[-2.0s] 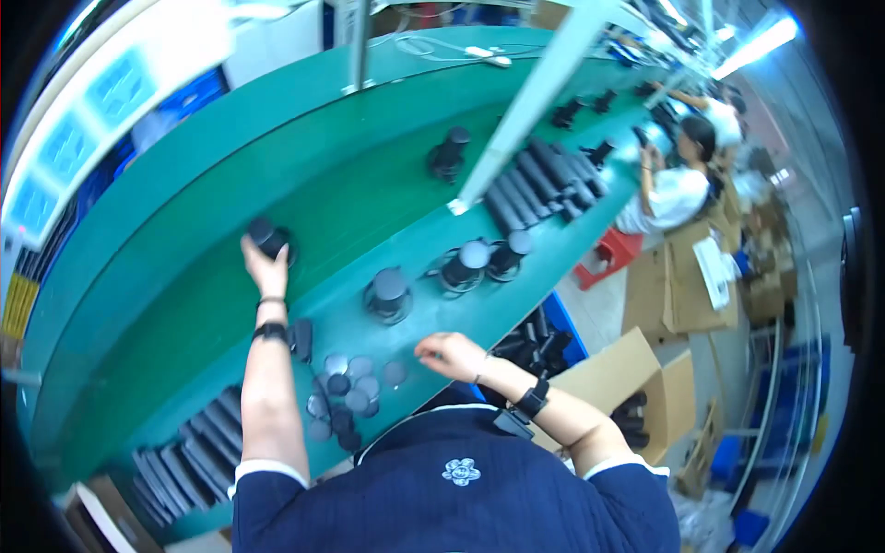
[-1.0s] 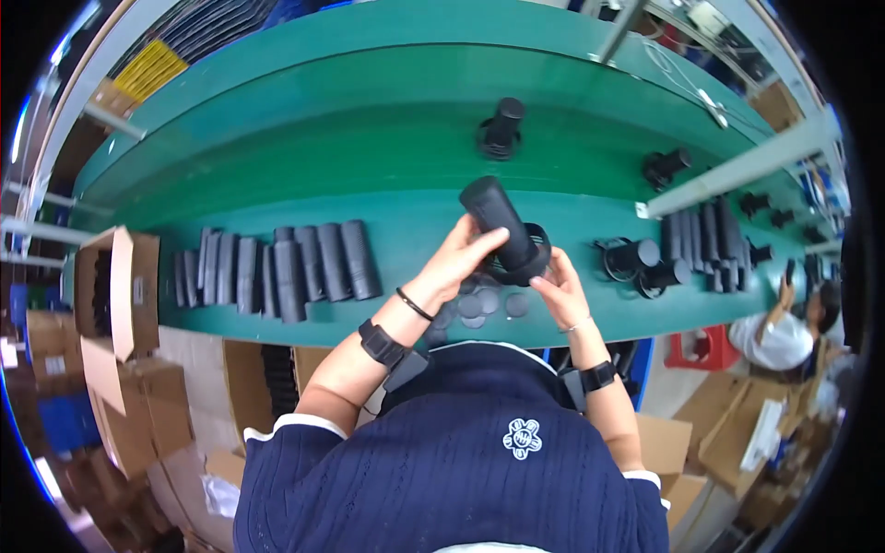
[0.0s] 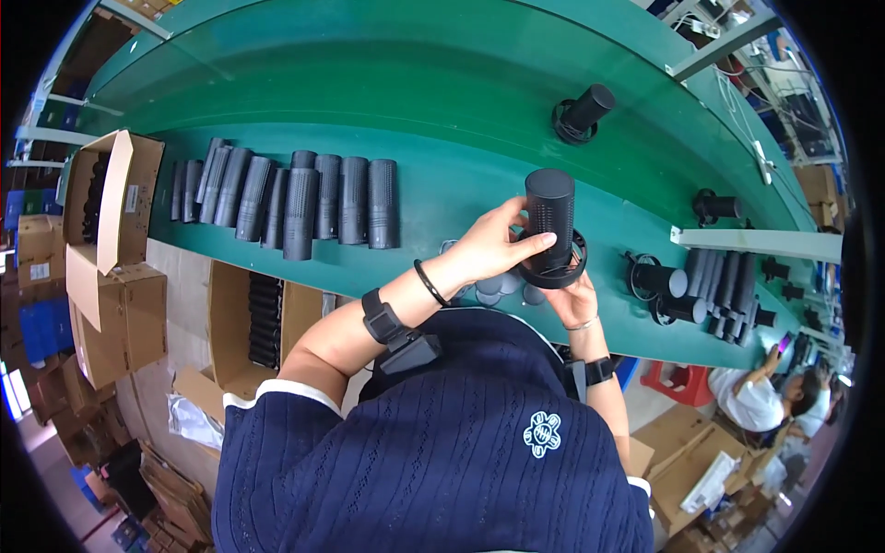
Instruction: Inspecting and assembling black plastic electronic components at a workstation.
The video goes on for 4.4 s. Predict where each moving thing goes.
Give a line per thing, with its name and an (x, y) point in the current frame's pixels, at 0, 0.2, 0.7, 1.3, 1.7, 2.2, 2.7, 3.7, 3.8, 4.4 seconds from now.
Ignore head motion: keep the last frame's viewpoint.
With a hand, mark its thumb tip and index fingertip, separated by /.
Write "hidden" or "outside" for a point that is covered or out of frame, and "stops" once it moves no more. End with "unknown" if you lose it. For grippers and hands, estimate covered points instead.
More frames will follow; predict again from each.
black microphone with ring mount: (550, 228) (548, 234) (563, 230) (558, 223) (561, 227) (565, 219) (579, 190) (574, 106) stops
black microphone with ring mount: (655, 279) (655, 279) (655, 279) (655, 279) (655, 279) (655, 279) (655, 279) (581, 259) (575, 253) (528, 213)
left hand: (551, 238)/(540, 201) (556, 251)/(545, 209) (570, 245)/(563, 204) (563, 233)/(547, 196) (567, 232)/(563, 197) (583, 236)/(568, 189) (592, 203)/(569, 164) (580, 272)/(592, 245) (579, 258)/(590, 238) (531, 227)/(536, 191)
right hand: (568, 283)/(555, 236) (576, 281)/(552, 241) (573, 255)/(545, 250) (572, 251)/(538, 245) (563, 250)/(532, 260) (555, 250)/(528, 261) (569, 254)/(537, 273) (606, 257)/(615, 218) (611, 243)/(619, 208) (538, 279)/(567, 238)

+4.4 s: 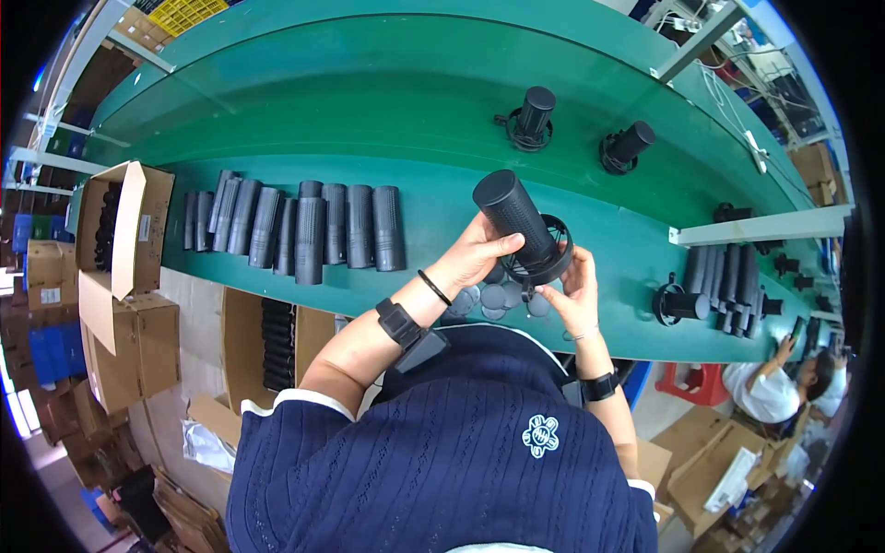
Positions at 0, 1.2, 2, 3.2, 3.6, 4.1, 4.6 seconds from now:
black microphone with ring mount: (523, 227) (544, 237) (543, 227) (459, 145) (470, 120) (500, 96) (527, 117)
black microphone with ring mount: (680, 303) (680, 303) (680, 303) (680, 303) (680, 303) (678, 305) (579, 252)
left hand: (523, 239)/(527, 205) (546, 257)/(536, 212) (557, 229)/(543, 191) (435, 127)/(463, 127) (435, 107)/(444, 117) (493, 99)/(455, 78) (590, 281)/(581, 232)
right hand: (537, 288)/(562, 247) (569, 254)/(537, 250) (545, 258)/(517, 278) (603, 286)/(583, 299) (614, 298)/(594, 309) (699, 303)/(725, 298) (597, 224)/(611, 207)

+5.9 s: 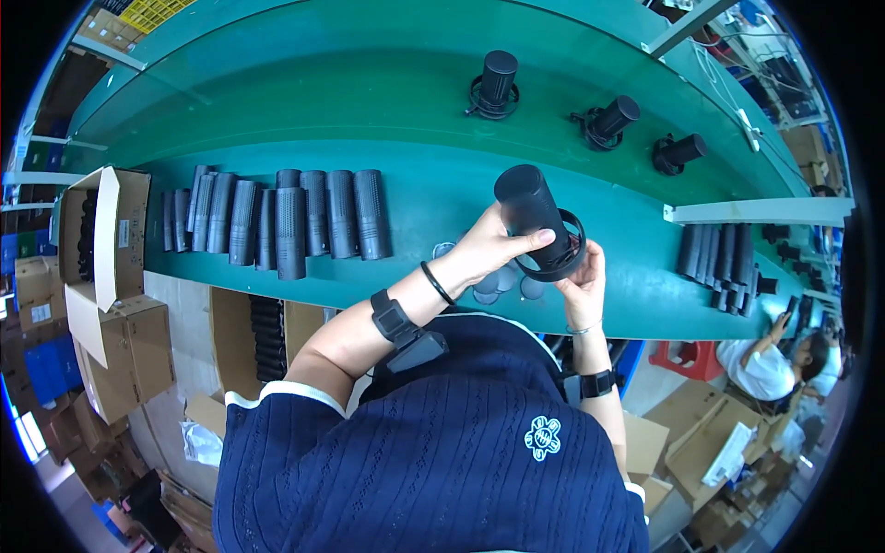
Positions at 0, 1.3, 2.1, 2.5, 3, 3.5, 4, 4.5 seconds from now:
black microphone with ring mount: (538, 221) (521, 229) (510, 222) (514, 217) (512, 231) (505, 205) (452, 93) (476, 70)
left hand: (548, 237)/(546, 211) (522, 209)/(510, 235) (501, 200)/(518, 209) (503, 196)/(517, 197) (497, 212)/(519, 220) (478, 191)/(499, 196) (472, 107)/(447, 83) (480, 143)/(469, 113)
right hand: (551, 274)/(578, 237) (528, 258)/(541, 227) (521, 259)/(541, 223) (518, 256)/(543, 218) (520, 262)/(533, 226) (513, 262)/(541, 232) (572, 311)/(581, 299) (528, 473)/(529, 471)

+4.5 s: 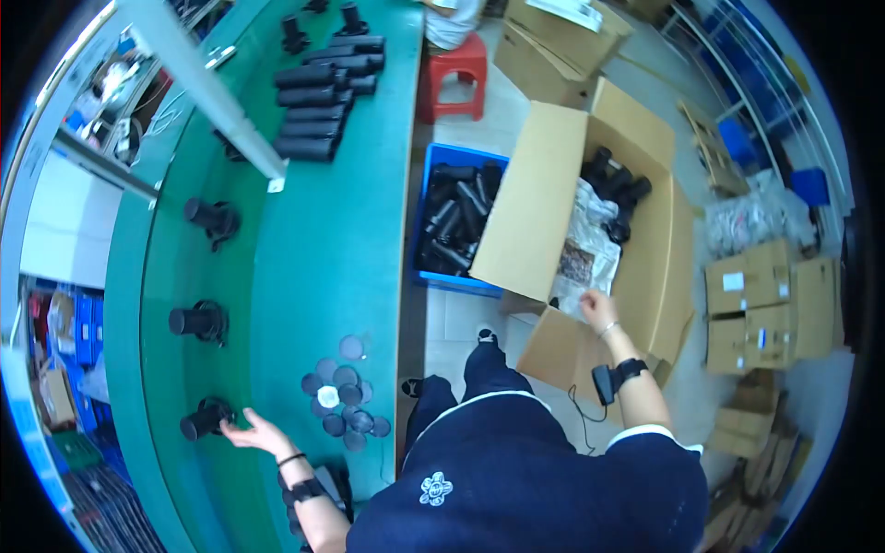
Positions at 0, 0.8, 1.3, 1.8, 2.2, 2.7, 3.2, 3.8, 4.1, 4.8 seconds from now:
black microphone with ring mount: hidden (624, 223) (617, 238) (601, 259) (616, 259) (618, 247) (603, 244) (590, 251) (588, 255) (340, 462)
black microphone with ring mount: (633, 194) (633, 194) (633, 194) (634, 202) (644, 213) (624, 236) (613, 232) (598, 229) (602, 226) (340, 431)
black microphone with ring mount: (615, 184) (615, 184) (615, 184) (615, 184) (615, 184) (615, 184) (617, 187) (593, 195) (618, 199) (422, 271)
black microphone with ring mount: (596, 166) (596, 166) (596, 166) (596, 166) (596, 166) (596, 166) (596, 166) (592, 167) (619, 173) (356, 232)
left hand: (243, 411)/(224, 420) (571, 293)/(570, 291) (582, 256)/(585, 269) (606, 258)/(603, 260) (623, 269)/(615, 245) (624, 248)/(622, 246) (607, 244)/(609, 245) (598, 255)/(599, 247) (596, 257)/(597, 248) (323, 484)/(325, 425)
right hand: (584, 300)/(583, 297) (625, 232)/(625, 227) (630, 256)/(625, 246) (643, 195)/(643, 187) (650, 221)/(644, 201) (615, 238)/(597, 226) (618, 175)/(630, 169) (590, 160)/(607, 155) (624, 163)/(636, 160) (370, 236)/(361, 187)

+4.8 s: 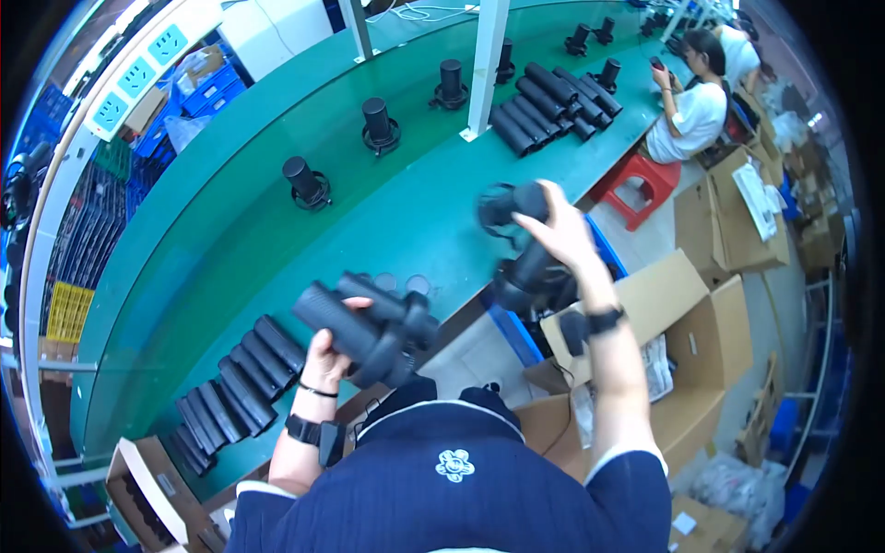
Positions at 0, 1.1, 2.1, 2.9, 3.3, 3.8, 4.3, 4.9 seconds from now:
black microphone with ring mount: (348, 333) (257, 317) (232, 321) (240, 301) (252, 298) (268, 299) (260, 301) (258, 298)
black microphone with ring mount: (389, 307) (270, 288) (297, 229) (348, 221) (348, 229) stops
black microphone with ring mount: (526, 274) (446, 230) stops
black microphone with ring mount: (510, 207) (415, 188) stops
left hand: (324, 332)/(364, 301) (239, 318)/(273, 284) (266, 325)/(255, 290) (269, 281)/(267, 281) (276, 275)/(276, 277) (277, 272)/(280, 279) (284, 288)/(277, 283) (284, 285)/(273, 273)
right hand: (520, 218)/(541, 183) (444, 210)/(450, 185) (363, 237)/(353, 239) (393, 232)/(391, 207) (402, 238)/(402, 208) (355, 296)/(333, 264) (338, 313)/(319, 274) (340, 285)/(325, 294)

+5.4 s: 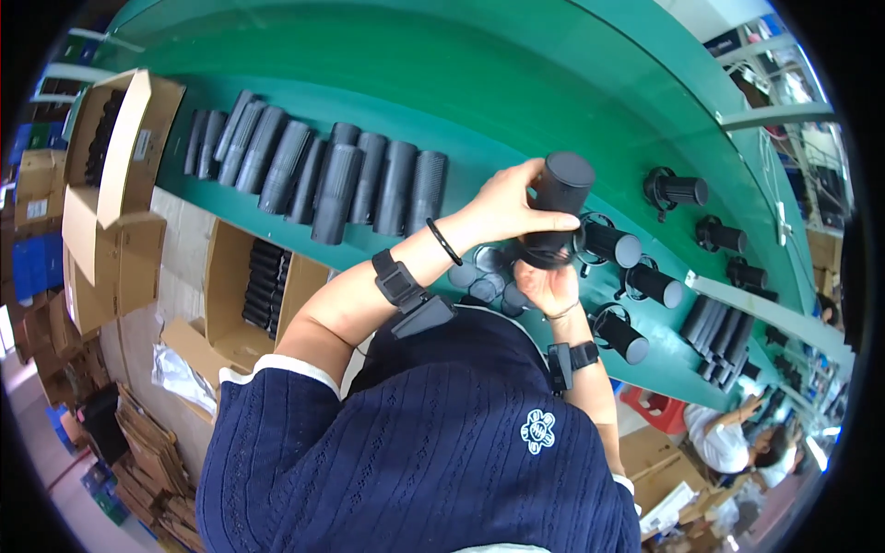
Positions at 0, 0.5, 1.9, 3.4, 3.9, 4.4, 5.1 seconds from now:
black microphone with ring mount: (556, 210) (553, 74) (593, 118) stops
black microphone with ring mount: (606, 242) (606, 242) (532, 237) (539, 226) (520, 228) (514, 232) (511, 228)
left hand: (565, 219)/(557, 170) (560, 91)/(536, 61) (534, 260)/(547, 223) (554, 242)/(521, 188) (513, 199)/(503, 208) (517, 213)/(510, 239) (508, 206)/(515, 232)
right hand: (561, 237)/(517, 237) (562, 317)/(542, 304) (546, 282)/(580, 247) (536, 286)/(571, 247) (533, 272)/(557, 243) (519, 265)/(536, 234) (516, 261)/(533, 227)

